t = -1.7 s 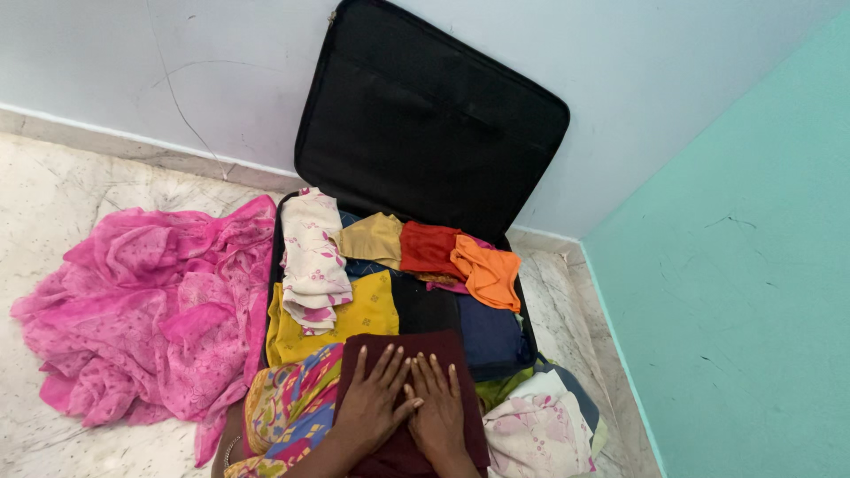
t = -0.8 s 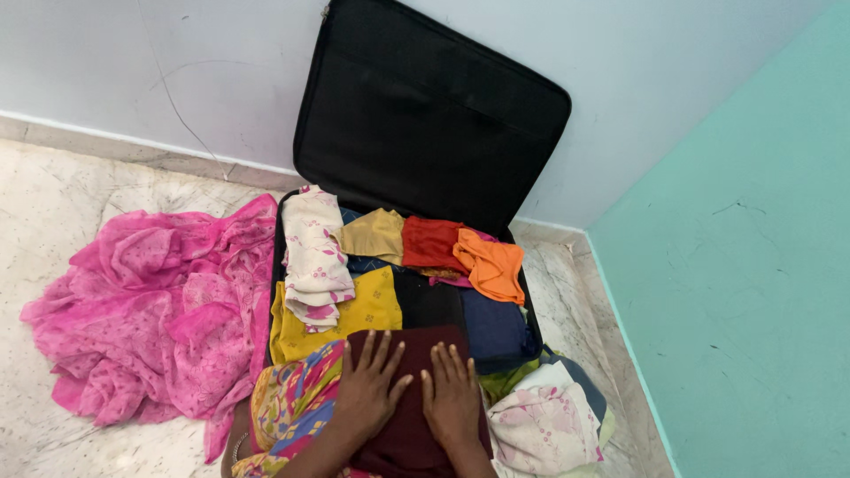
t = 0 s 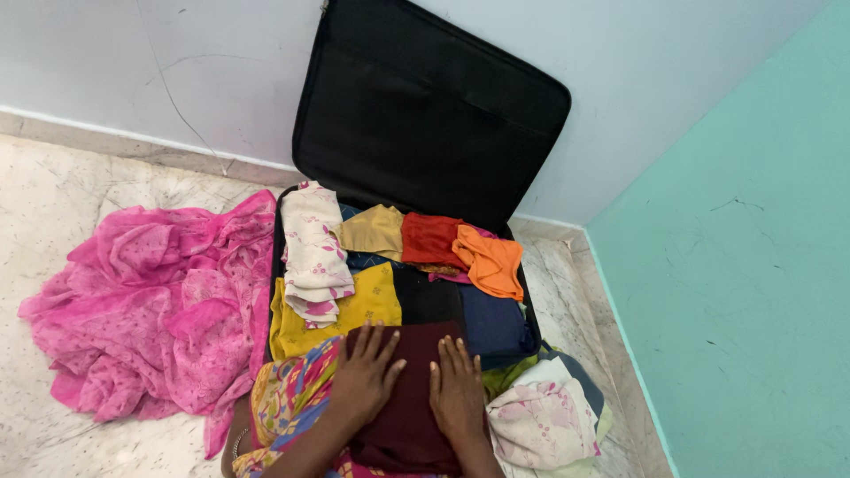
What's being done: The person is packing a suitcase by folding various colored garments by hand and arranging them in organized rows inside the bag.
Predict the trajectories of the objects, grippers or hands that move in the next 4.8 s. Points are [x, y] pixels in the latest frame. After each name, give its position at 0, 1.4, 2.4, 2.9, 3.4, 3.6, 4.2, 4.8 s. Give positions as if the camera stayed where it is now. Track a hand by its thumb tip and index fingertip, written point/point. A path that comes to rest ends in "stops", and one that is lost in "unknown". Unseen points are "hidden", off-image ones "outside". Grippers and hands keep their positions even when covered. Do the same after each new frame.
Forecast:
folded maroon cloth: [412, 394] [413, 392] [411, 394] [413, 394] [411, 395] [414, 394] [415, 395] [429, 331]
left hand: [402, 366]/[394, 335] [422, 383]/[413, 348] [387, 355]/[372, 322] [405, 389]/[406, 352] [379, 351]/[365, 320] [409, 388]/[411, 354] [384, 355]/[351, 337] [366, 344]/[378, 310]
right hand: [434, 367]/[444, 344] [410, 383]/[418, 351] [444, 363]/[457, 342] [414, 387]/[417, 358] [449, 365]/[465, 344] [413, 386]/[419, 356] [451, 364]/[458, 359] [483, 371]/[481, 349]

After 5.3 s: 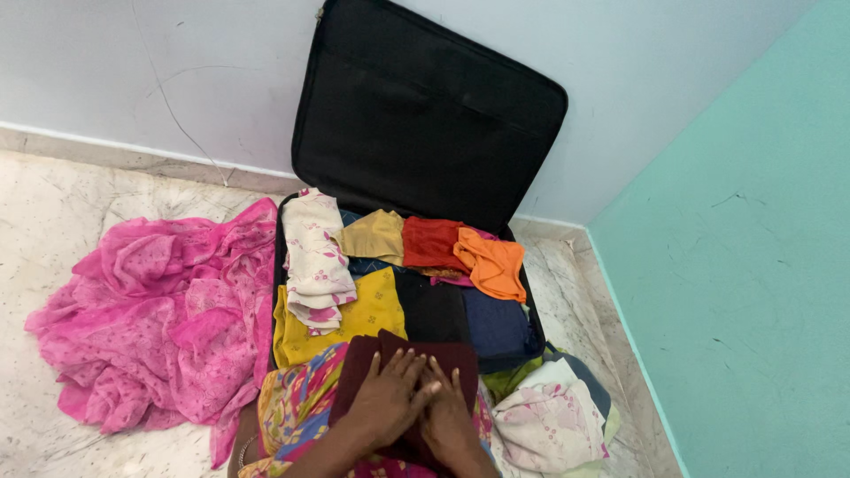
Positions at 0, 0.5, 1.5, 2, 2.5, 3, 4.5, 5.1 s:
folded maroon cloth: [405, 394] [411, 402] [416, 386] [430, 392] [418, 396] [426, 389] [416, 224] [416, 224]
left hand: [428, 386]/[416, 360] [380, 366]/[362, 335] [380, 345]/[368, 337] [400, 385]/[372, 331] [376, 376]/[365, 337] [418, 395]/[406, 357] [366, 297]/[356, 286] [500, 391]/[498, 375]
right hand: [418, 394]/[414, 366] [469, 372]/[469, 363] [451, 399]/[493, 358] [459, 405]/[507, 352] [457, 405]/[481, 372] [450, 382]/[463, 360] [440, 324]/[453, 310] [468, 387]/[465, 380]

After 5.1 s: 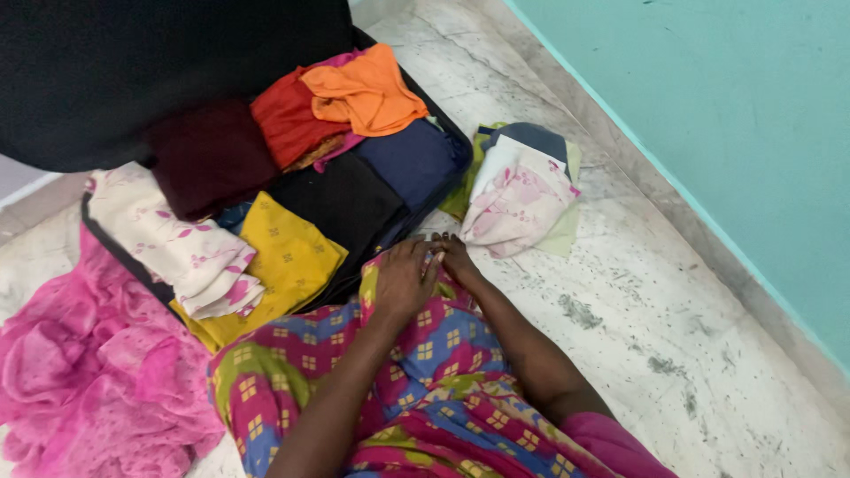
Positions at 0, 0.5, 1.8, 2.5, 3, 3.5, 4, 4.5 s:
white cloth with pink flowers: [518, 203] [518, 203] [544, 245] [492, 352] [476, 367] [470, 356] [483, 302] [354, 248]
left hand: [440, 261]/[431, 245] [441, 255]/[429, 245] [517, 291]/[474, 214] [444, 403]/[459, 368] [442, 308]/[455, 292] [418, 419]/[419, 374] [376, 322]/[389, 275] [273, 341]/[294, 306]
right hand: [430, 248]/[425, 243] [451, 231]/[470, 223] [594, 213]/[588, 202] [578, 425]/[533, 377] [607, 440]/[539, 394] [604, 432]/[559, 389] [588, 294]/[538, 251] [488, 255]/[453, 245]

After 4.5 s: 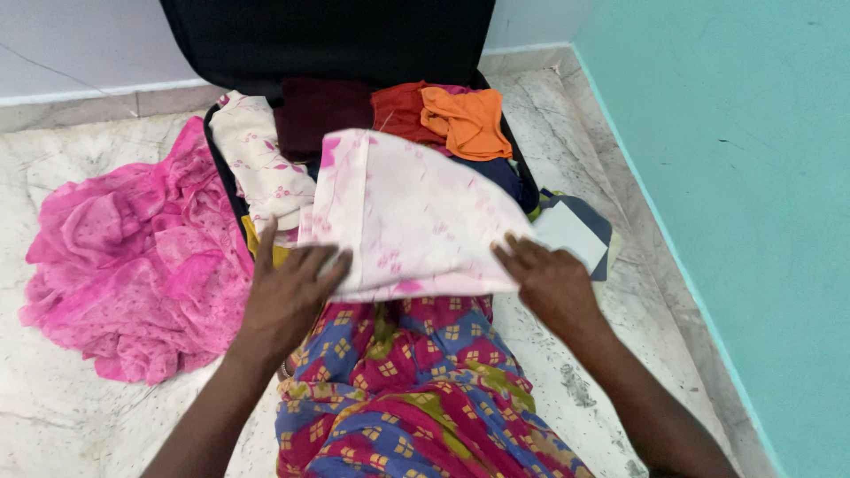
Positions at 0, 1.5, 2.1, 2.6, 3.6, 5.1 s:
white cloth with pink flowers: [412, 223] [397, 300] [389, 311] [396, 300] [389, 301] [400, 299]
left hand: [316, 278]/[346, 254] [365, 301]/[338, 265] [384, 300]/[368, 266] [352, 288]/[328, 255] [372, 270]/[343, 234] [387, 269]/[365, 237]
right hand: [526, 271]/[498, 251] [453, 264]/[467, 242] [398, 290]/[412, 254] [466, 252]/[485, 242] [429, 246]/[449, 220] [434, 247]/[451, 222]

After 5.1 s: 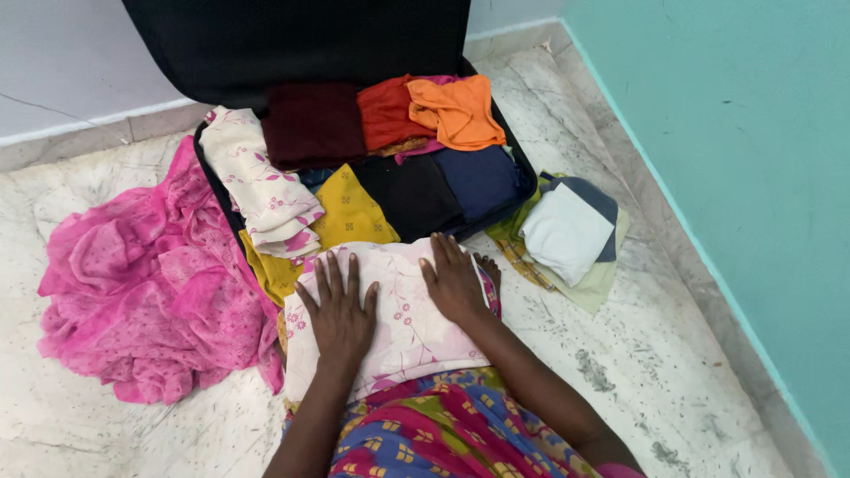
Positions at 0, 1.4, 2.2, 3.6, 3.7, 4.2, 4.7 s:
white cloth with pink flowers: [392, 315] [398, 319] [400, 312] [406, 309] [404, 305] [365, 202] [379, 300]
left hand: [374, 286]/[350, 256] [396, 286]/[353, 252] [352, 280]/[317, 260] [369, 279]/[342, 252] [366, 285]/[358, 261] [317, 250]/[314, 224] [322, 353]/[335, 349]
right hand: [421, 260]/[436, 232] [434, 259]/[448, 229] [463, 245]/[471, 239] [447, 275]/[457, 249] [450, 285]/[454, 252] [463, 216]/[455, 201] [488, 311]/[453, 315]

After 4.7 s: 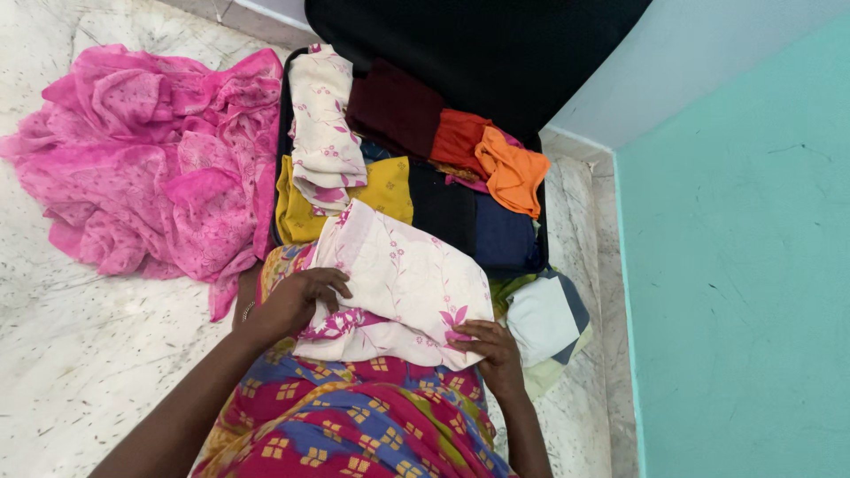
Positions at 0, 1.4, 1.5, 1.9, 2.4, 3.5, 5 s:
white cloth with pink flowers: [396, 289] [395, 307] stops
left hand: [314, 305]/[331, 309] [344, 381]/[349, 366] [339, 373]/[352, 354] [437, 279]/[422, 244] [380, 282]/[367, 240] [408, 288]/[397, 247] [400, 281]/[384, 240]
right hand: [479, 354]/[452, 340] [483, 373]/[454, 345] [482, 392]/[457, 348] [432, 278]/[441, 249] [456, 291]/[476, 273] [427, 289]/[451, 264] [445, 290]/[468, 267]

